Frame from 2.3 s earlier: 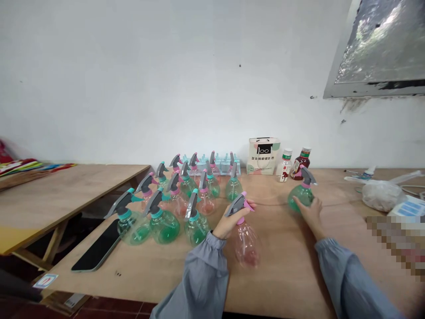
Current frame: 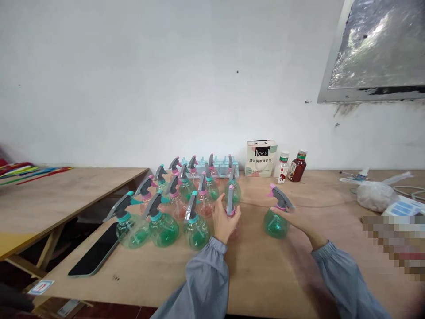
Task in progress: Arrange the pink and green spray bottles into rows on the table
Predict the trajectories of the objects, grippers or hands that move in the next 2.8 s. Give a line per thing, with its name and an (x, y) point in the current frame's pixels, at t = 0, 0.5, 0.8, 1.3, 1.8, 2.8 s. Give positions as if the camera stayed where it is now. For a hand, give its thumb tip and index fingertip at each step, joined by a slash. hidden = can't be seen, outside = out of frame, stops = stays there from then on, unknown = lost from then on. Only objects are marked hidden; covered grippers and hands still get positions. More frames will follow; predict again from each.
green spray bottle with pink collar: (278, 216) (275, 216) (276, 222) (270, 220) (287, 218) (314, 215)
right hand: (272, 206)/(273, 191) (271, 195)/(267, 191) (276, 197)/(273, 195) (271, 197)/(269, 193) unknown

